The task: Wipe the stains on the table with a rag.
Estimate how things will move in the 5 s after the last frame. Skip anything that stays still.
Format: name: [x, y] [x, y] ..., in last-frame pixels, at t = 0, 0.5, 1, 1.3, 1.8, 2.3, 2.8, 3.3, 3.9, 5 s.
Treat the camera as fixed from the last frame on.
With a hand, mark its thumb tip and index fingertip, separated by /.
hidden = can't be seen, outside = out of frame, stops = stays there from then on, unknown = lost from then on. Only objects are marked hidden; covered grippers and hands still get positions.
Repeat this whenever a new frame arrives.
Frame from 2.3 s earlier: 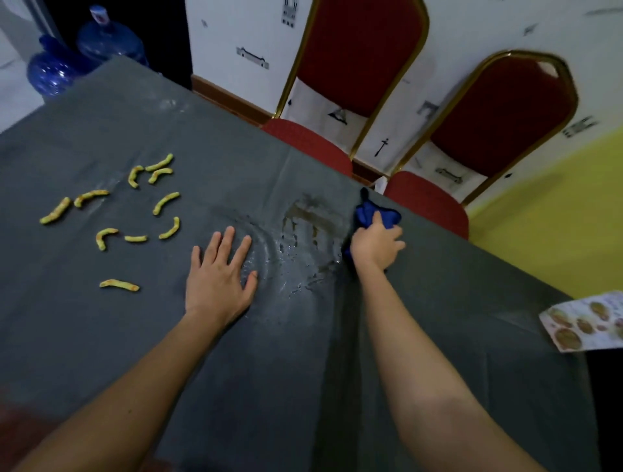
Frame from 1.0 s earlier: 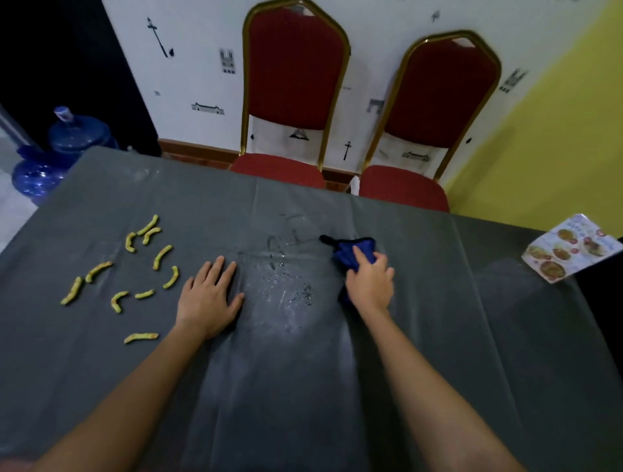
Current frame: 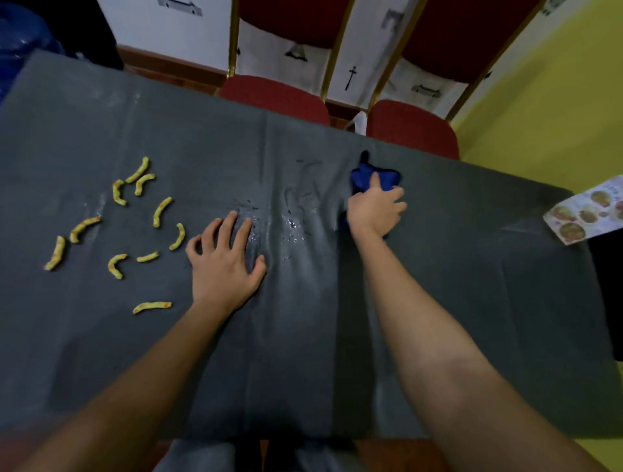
blue rag with black trim: [374, 189] [370, 174] [308, 142] [290, 198] [265, 166] [256, 171] [307, 220] [306, 239] [351, 234] [339, 269]
left hand: [260, 257]/[245, 224] [258, 263]/[242, 232] [260, 255]/[245, 224] [255, 293]/[243, 264] [252, 305]/[237, 273] [244, 306]/[227, 275] [241, 305]/[233, 289] [261, 295]/[253, 271] [259, 298]/[248, 276] [245, 352]/[241, 320]
right hand: [364, 196]/[378, 177] [363, 185]/[371, 163] [307, 158]/[305, 129] [300, 215]/[277, 188] [272, 184]/[255, 155] [261, 187]/[246, 157] [315, 235]/[305, 203] [311, 256]/[304, 223] [346, 250]/[351, 219] [342, 286]/[341, 249]

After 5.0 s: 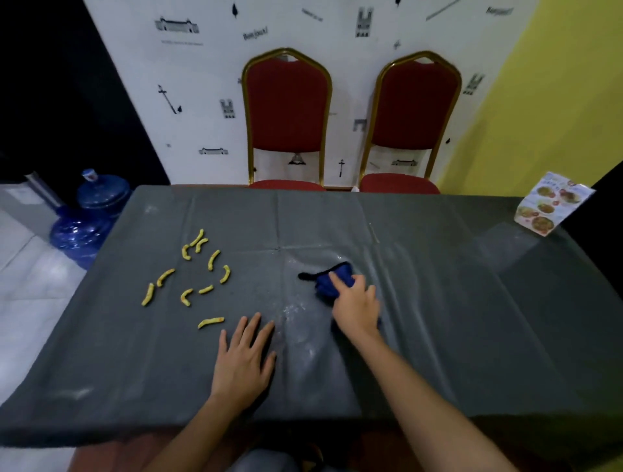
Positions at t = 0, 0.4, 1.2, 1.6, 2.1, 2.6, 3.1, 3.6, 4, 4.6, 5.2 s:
blue rag with black trim: [337, 284] [322, 303] [265, 277] [250, 293] [251, 313] [258, 296] [273, 344] [276, 374] [164, 380] [280, 389] [191, 293]
bunch of yellow snack sticks: [195, 272] [195, 272] [195, 272] [195, 272] [195, 272] [195, 272] [195, 272] [195, 272] [195, 272] [195, 272] [165, 282]
left hand: [273, 357]/[268, 338] [247, 377]/[245, 350] [155, 364]/[155, 345] [144, 360]/[145, 341] [150, 358]/[149, 341] [152, 365]/[152, 349] [129, 364]/[145, 340] [113, 348]/[132, 327] [97, 345]/[116, 324] [89, 340]/[109, 314] [81, 333]/[98, 316]
right hand: [342, 297]/[335, 269] [316, 317]/[317, 285] [257, 291]/[256, 268] [240, 307]/[241, 283] [238, 346]/[238, 313] [258, 306]/[250, 279] [262, 354]/[274, 323] [265, 373]/[285, 346] [129, 423]/[149, 375] [266, 387]/[295, 362] [179, 298]/[197, 275]

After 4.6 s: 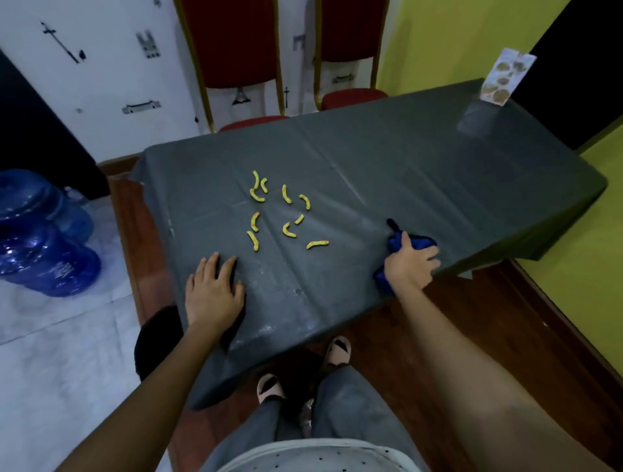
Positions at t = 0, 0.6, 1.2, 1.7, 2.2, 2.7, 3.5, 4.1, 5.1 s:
blue rag with black trim: [406, 253] [295, 223] [299, 209] [351, 146] [292, 136] [211, 223] [253, 218] [304, 271] [294, 272]
bunch of yellow snack sticks: [278, 211] [256, 220] [248, 215] [248, 215] [248, 215] [247, 231] [219, 239] [216, 245] [216, 245]
left hand: [237, 283]/[229, 262] [227, 280]/[220, 267] [214, 250]/[202, 248] [210, 238]/[198, 240] [214, 239]/[202, 239] [216, 260]/[206, 256] [234, 323]/[230, 307] [216, 362]/[205, 336] [226, 371]/[200, 353]
right hand: [395, 256]/[406, 232] [288, 224]/[290, 201] [296, 203]/[290, 184] [348, 133]/[346, 117] [290, 122]/[284, 108] [227, 202]/[203, 200] [240, 222]/[232, 203] [285, 293]/[271, 268] [312, 301]/[298, 276]

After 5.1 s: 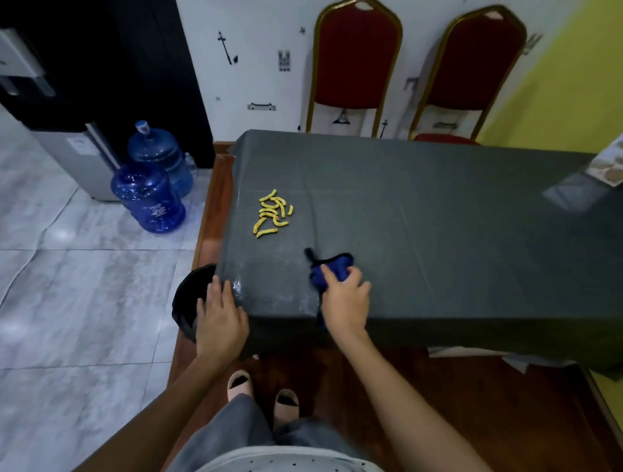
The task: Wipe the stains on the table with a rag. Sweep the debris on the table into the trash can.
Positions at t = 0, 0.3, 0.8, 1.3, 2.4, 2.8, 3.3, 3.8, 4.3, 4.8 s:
blue rag with black trim: [332, 275] [331, 278] [382, 244] [394, 257] hidden hidden [419, 267] [419, 267] [424, 274] [379, 242]
black lined trash can: [198, 304] [198, 304] [198, 304] [198, 304] [198, 304] [212, 301] [165, 259] [128, 214] [146, 219] [163, 216]
left hand: [238, 310]/[226, 286] [267, 296]/[254, 268] [272, 299]/[260, 269] [260, 291]/[253, 279] [171, 280]/[168, 265] [192, 304]/[183, 289] [111, 261]/[127, 236] [89, 186]/[102, 157] [127, 189]/[141, 163] [135, 189]/[149, 164]
right hand: [330, 289]/[328, 263] [338, 292]/[331, 266] [381, 253]/[387, 233] [356, 252]/[380, 235] [207, 269]/[218, 254] [228, 287]/[240, 274] [197, 254]/[213, 240] [186, 219]/[199, 212] [353, 250]/[383, 226] [340, 224]/[367, 214]

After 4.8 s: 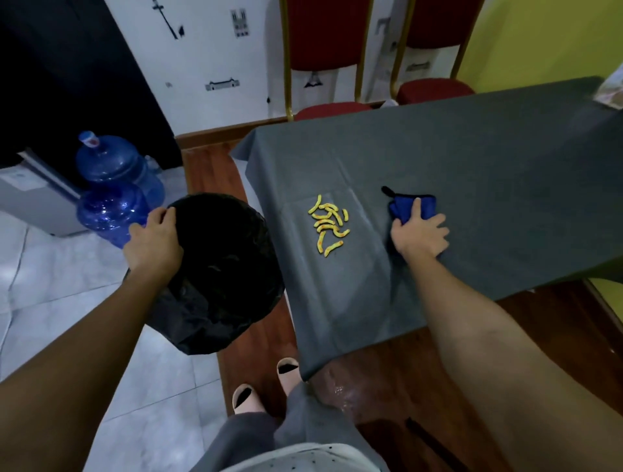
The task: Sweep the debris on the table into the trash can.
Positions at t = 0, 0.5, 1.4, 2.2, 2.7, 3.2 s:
blue rag with black trim: [413, 218] [273, 219] [387, 217] [387, 217] hidden hidden
black lined trash can: [214, 269] [214, 273] [200, 282] [182, 308] [224, 301] [237, 310]
bunch of yellow snack sticks: [329, 224] [256, 255] [215, 290] [210, 303] [237, 294] [245, 305]
left hand: [168, 247]/[169, 211] [172, 252]/[172, 214] [151, 262]/[150, 224] [120, 320]/[107, 293] [207, 314]/[186, 302] [225, 323]/[205, 309]
right hand: [398, 219]/[422, 201] [260, 234]/[273, 206] [337, 216]/[364, 187] [217, 275]/[230, 261] [242, 280]/[253, 263] [255, 299]/[266, 280]

